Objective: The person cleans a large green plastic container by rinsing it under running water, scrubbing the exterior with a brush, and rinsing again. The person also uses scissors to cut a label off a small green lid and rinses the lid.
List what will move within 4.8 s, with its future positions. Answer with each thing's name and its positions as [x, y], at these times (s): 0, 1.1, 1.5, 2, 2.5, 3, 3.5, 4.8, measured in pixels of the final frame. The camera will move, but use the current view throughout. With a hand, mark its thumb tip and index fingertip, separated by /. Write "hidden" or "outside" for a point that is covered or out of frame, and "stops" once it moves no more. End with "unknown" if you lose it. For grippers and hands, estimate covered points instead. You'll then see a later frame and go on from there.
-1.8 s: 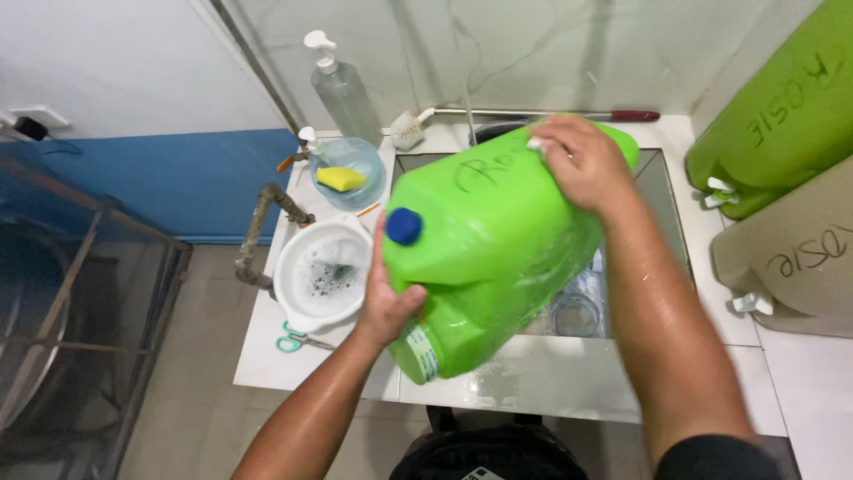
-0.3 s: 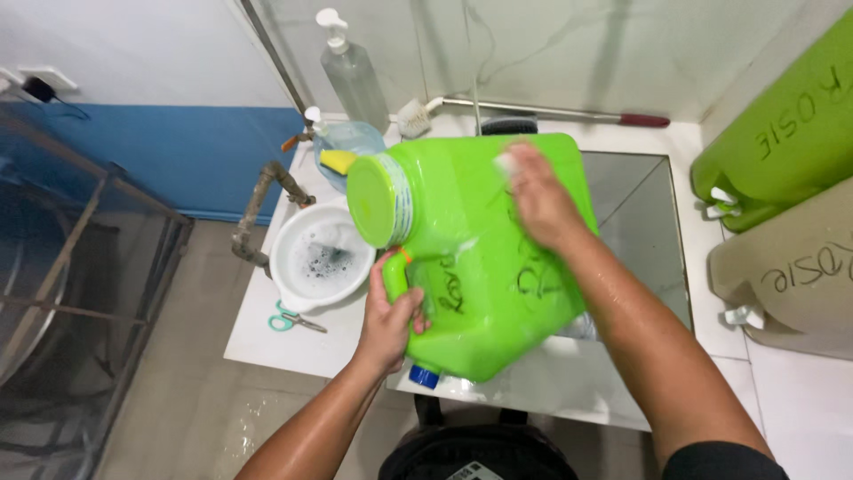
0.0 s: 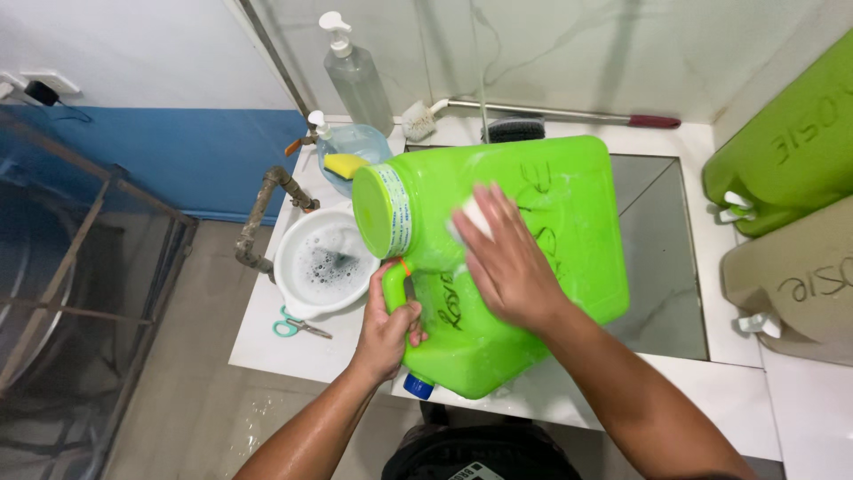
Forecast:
large green plastic jerrycan with blue cap: [500, 260] [491, 255] [499, 258] [490, 228] [501, 235] [493, 231] [481, 244] [498, 235]
round green lid: [380, 211] [403, 255] [471, 191] [478, 162] [447, 197] [419, 229] [424, 280] [423, 236]
white sponge: [472, 219] [531, 145] [389, 120] [342, 241] stops
white printed label band: [397, 209] [432, 246] [460, 215] [485, 187] [471, 222] [458, 255] [446, 285] hidden
left hand: [413, 310]/[400, 262] [410, 332]/[403, 289] [478, 262]/[466, 224] [495, 213]/[475, 199] [520, 210]/[503, 180] [475, 195]/[463, 197] [436, 223]/[420, 216] [481, 213]/[479, 203]
right hand: [491, 243]/[482, 210] [547, 163]/[527, 148] [413, 122]/[390, 111] [471, 118]/[467, 114] [475, 124]/[468, 119] [472, 131]/[469, 124] [493, 150]/[482, 151] [478, 181]/[485, 181]

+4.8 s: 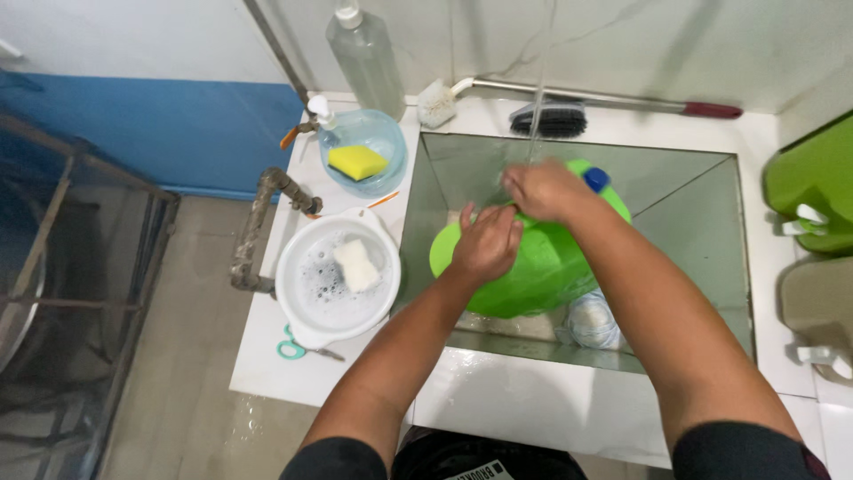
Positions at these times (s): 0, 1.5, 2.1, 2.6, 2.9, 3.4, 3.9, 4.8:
large green plastic jerrycan with blue cap: [536, 251] [562, 270] [560, 277] [556, 261] [568, 261] [587, 256] [614, 274] [689, 291]
round green lid: [449, 251] [503, 207] [494, 257] [448, 365] [516, 277] [516, 277] [516, 277] hidden
white printed label band: hidden [513, 235] [502, 266] hidden hidden hidden hidden hidden
left hand: [518, 225]/[514, 210] [494, 239]/[466, 226] [474, 284]/[519, 212] [473, 344]/[481, 271] [543, 180]/[530, 184] [538, 168]/[540, 177] [559, 179]/[537, 146] [582, 214]/[566, 160]
right hand: [517, 186]/[524, 185] [547, 247]/[572, 234] [533, 272]/[555, 253] [539, 236]/[560, 221] [548, 230]/[573, 218] [562, 232]/[587, 223] [653, 272]/[669, 259] [774, 372]/[786, 373]

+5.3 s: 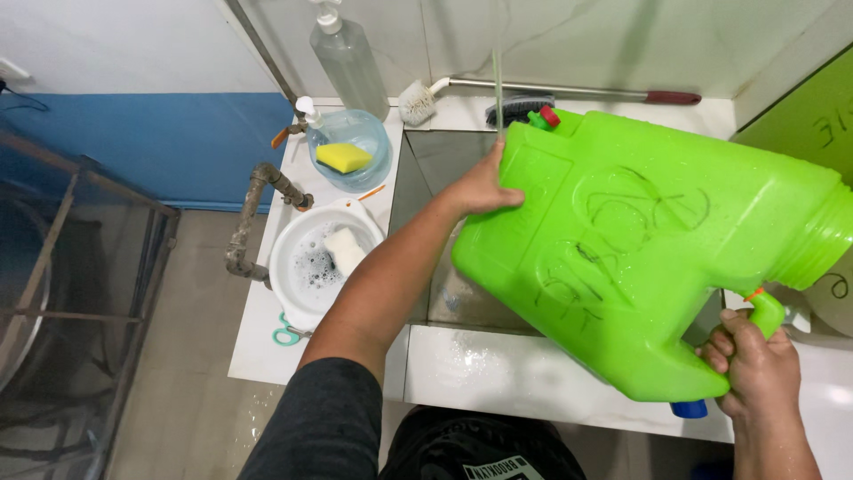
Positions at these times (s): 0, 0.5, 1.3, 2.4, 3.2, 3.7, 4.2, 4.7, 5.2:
large green plastic jerrycan with blue cap: [640, 253] [639, 250] [494, 245] [525, 235] [521, 229] [504, 237] [453, 84] [499, 146] [530, 147]
left hand: [521, 200]/[500, 134] [514, 198]/[500, 138] [468, 208]/[456, 196] [510, 217]/[488, 188] [527, 265]/[502, 217] [467, 229]/[463, 217] [233, 242]/[319, 224] [351, 292]/[329, 188] [424, 281]/[355, 179]
right hand: [727, 318]/[736, 321] [718, 316]/[727, 323] [482, 168]/[489, 162] [475, 124]/[468, 117] [483, 153]/[517, 162] [474, 199]/[503, 192] outside [513, 201]/[510, 206] [642, 177]/[633, 184]

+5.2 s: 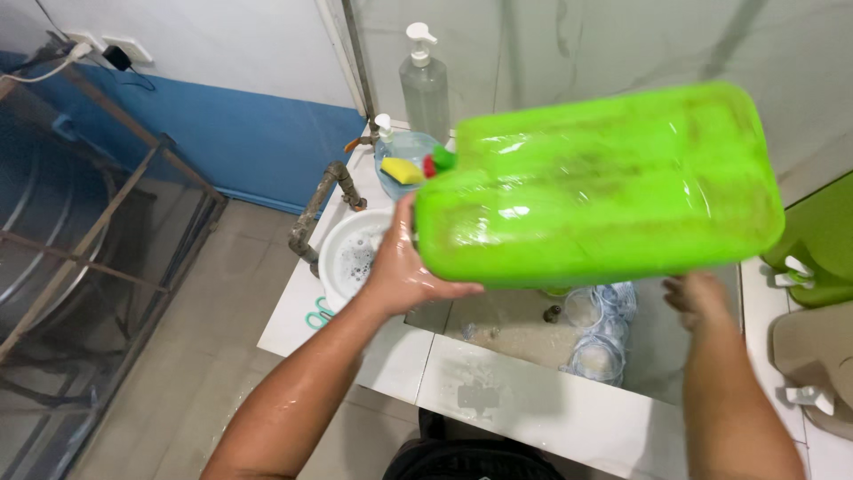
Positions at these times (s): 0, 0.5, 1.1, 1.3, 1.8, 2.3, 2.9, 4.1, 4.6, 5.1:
large green plastic jerrycan with blue cap: [600, 187] [585, 267] [553, 236] [553, 238] [584, 278] [636, 312] outside outside hidden hidden
left hand: [478, 290]/[433, 188] [538, 312]/[522, 225] [549, 253]/[521, 182] [548, 260]/[518, 185] [534, 288]/[503, 219] [522, 384]/[556, 288] outside outside [581, 477]/[580, 431] [477, 403]/[485, 386]
right hand: [681, 247]/[670, 254] [667, 140]/[662, 140] [546, 132]/[540, 131] [545, 133]/[537, 130] [727, 233]/[717, 251] [816, 390]/[744, 353] outside outside [701, 410]/[705, 398] [540, 320]/[548, 322]

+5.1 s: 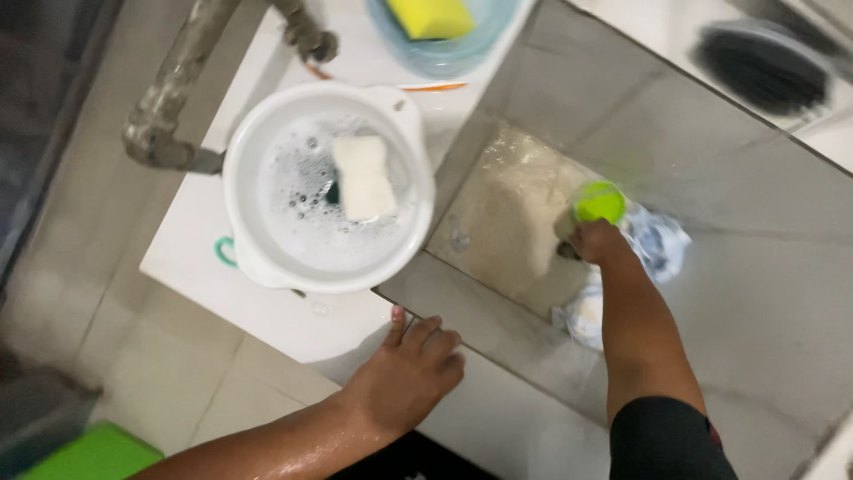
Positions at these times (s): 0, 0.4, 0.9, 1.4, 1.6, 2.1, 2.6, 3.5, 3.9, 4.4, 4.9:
round green lid: [598, 205] [589, 219] [579, 174] [710, 117] [687, 79] [588, 103] [583, 139] [548, 215] [585, 243] [585, 209] [660, 198]
teal-handled scissors: [247, 263] [247, 263] [247, 263] [247, 263] [247, 263] [247, 263] [247, 263] [247, 263] [236, 185] [24, 183] outside
white printed label band: hidden hidden hidden hidden [761, 23] [568, 133] [554, 181] [520, 244] [537, 243] [530, 199] [691, 174]
left hand: [432, 383]/[451, 360] [438, 351]/[452, 333] [571, 204]/[526, 111] [735, 87]/[745, 52] [746, 73]/[787, 15] [602, 79]/[611, 95] [577, 139]/[588, 139] [537, 195]/[547, 206] [551, 260]/[558, 257] [543, 250]/[547, 225] [692, 226]/[698, 182]
right hand: [569, 237]/[579, 239] [563, 231]/[576, 226] [612, 158]/[609, 132] [801, 13]/outside [758, 67]/outside [613, 186]/[649, 144] [605, 243]/[640, 238] [525, 198]/[545, 193] [266, 204]/[256, 191] [75, 200]/[97, 158] outside

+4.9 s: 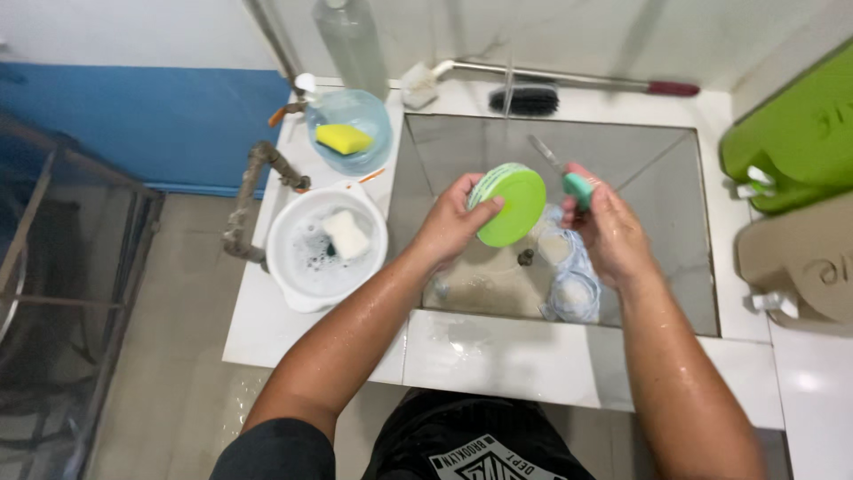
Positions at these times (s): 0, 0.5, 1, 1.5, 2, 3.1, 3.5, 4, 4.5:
round green lid: [509, 205] [523, 204] [526, 206] [505, 196] [490, 209] [318, 159] [427, 173] [508, 217] [515, 138]
teal-handled scissors: [565, 176] [556, 214] [561, 197] [563, 209] [524, 209] [338, 324] [325, 333] [307, 345] [307, 345]
white printed label band: [489, 183] [501, 188] [504, 188] [494, 191] [484, 205] [294, 151] [448, 170] [512, 246] hidden
left hand: [500, 201]/[497, 185] [509, 199]/[508, 175] [530, 230]/[521, 189] [512, 222]/[501, 187] [498, 239]/[488, 194] [311, 164]/[309, 144] [458, 222]/[439, 198] [504, 223]/[512, 206] [502, 108]/[498, 118]
right hand: [597, 187]/[569, 169] [558, 249]/[568, 199] [545, 199]/[576, 168] [554, 240]/[568, 190] [524, 237]/[530, 192] [363, 335]/[362, 335] [458, 184]/[461, 182] [530, 219]/[525, 227] [569, 209]/[563, 209]

